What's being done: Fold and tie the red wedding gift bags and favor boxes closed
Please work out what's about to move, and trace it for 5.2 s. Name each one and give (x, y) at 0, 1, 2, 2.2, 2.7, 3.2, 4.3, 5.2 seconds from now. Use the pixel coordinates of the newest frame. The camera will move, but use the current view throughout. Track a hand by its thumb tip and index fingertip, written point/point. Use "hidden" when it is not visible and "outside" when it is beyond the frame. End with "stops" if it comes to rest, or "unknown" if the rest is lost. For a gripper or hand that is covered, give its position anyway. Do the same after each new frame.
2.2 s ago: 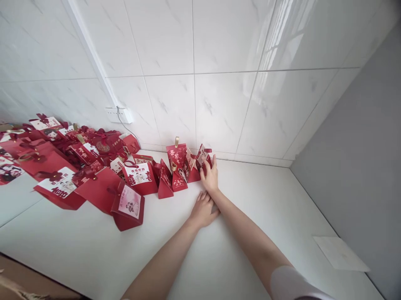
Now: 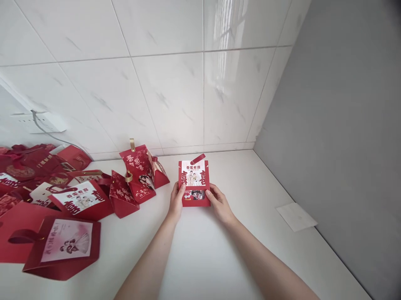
right hand: (208, 192)/(204, 185) (200, 202)/(203, 185) (202, 199)/(204, 181) stops

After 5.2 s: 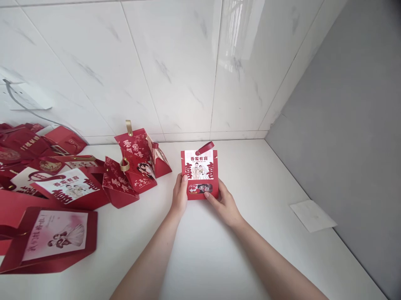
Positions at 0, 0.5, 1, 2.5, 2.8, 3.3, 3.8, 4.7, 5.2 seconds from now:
red wedding favor box with white couple card, window and ribbon loop: (200, 174) (200, 175) (200, 175) (201, 202) (199, 208) (201, 207) (205, 212) (204, 220) (204, 223)
left hand: (186, 175)/(191, 171) (185, 175)/(191, 171) (185, 175)/(191, 171) (199, 186)/(198, 170) (199, 188)/(199, 183) (198, 188)/(200, 189) (202, 190)/(202, 191) (197, 200)/(196, 197) (202, 205)/(198, 200)
right hand: (207, 192)/(211, 173) (207, 193)/(211, 173) (207, 192)/(210, 174) (219, 185)/(221, 173) (204, 179)/(204, 179) (207, 189)/(207, 190) (212, 190)/(211, 197) (207, 190)/(208, 196) (207, 197)/(211, 201)

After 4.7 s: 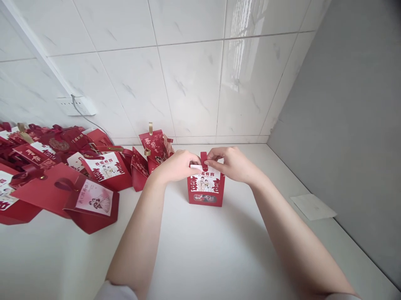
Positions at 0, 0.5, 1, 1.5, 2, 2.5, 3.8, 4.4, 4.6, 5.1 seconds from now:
right hand: (209, 162)/(210, 167) (209, 166)/(212, 171) (215, 169)/(210, 173) (214, 170)/(212, 172) (208, 173)/(210, 172) (210, 172)/(212, 173) (204, 158)/(213, 166) (213, 169)/(211, 175) (210, 171)/(207, 174) (206, 174)/(202, 174)

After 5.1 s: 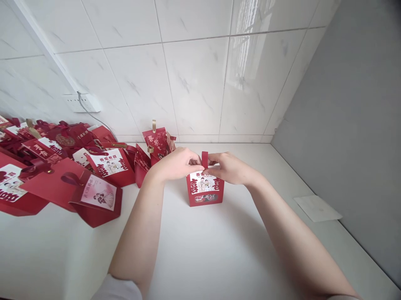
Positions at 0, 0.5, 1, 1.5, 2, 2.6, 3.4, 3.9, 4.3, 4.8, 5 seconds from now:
red wedding favor box with white couple card, window and ribbon loop: (206, 187) (206, 187) (206, 185) (205, 184) (208, 182) (218, 180) (217, 186) (217, 187) (217, 186) (213, 183) (213, 182)
left hand: (204, 169)/(199, 174) (206, 171)/(200, 172) (206, 169)/(197, 173) (205, 168)/(201, 174) (207, 154)/(211, 154) (222, 167)/(211, 153) (213, 155)/(218, 159) (214, 164)/(218, 164) (221, 172)/(221, 170) (215, 166)/(210, 170) (213, 166)/(210, 168)
right hand: (209, 171)/(204, 172) (209, 167)/(212, 168) (209, 169)/(213, 166) (209, 165)/(210, 169) (213, 150)/(218, 157) (231, 143)/(227, 131) (227, 151)/(218, 150) (227, 151)/(219, 153) (235, 156)/(225, 161) (221, 164)/(221, 169) (220, 165)/(218, 169)

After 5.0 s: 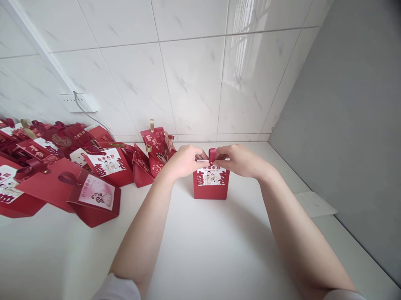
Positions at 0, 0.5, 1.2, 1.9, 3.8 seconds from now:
red wedding favor box with white couple card, window and ribbon loop: (211, 180) (211, 177) (208, 176) (203, 166) (199, 169)
left hand: (211, 164)/(209, 166) (208, 158)/(207, 160) (205, 158)/(203, 158) (191, 159)/(191, 154) (203, 163)/(204, 160)
right hand: (217, 162)/(216, 167) (216, 158)/(218, 163) (213, 157)/(212, 160) (222, 154)/(222, 157) (221, 160)/(219, 166)

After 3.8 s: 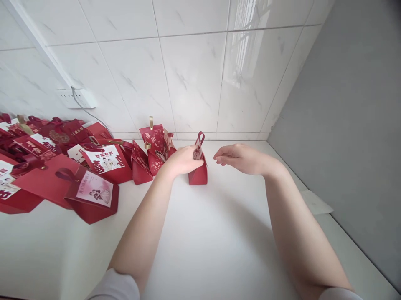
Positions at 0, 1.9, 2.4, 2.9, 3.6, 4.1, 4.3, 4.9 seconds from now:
red wedding favor box with white couple card, window and ribbon loop: (198, 167) (208, 164) (208, 164) (208, 164) (205, 176) (203, 175) (204, 175) (208, 177)

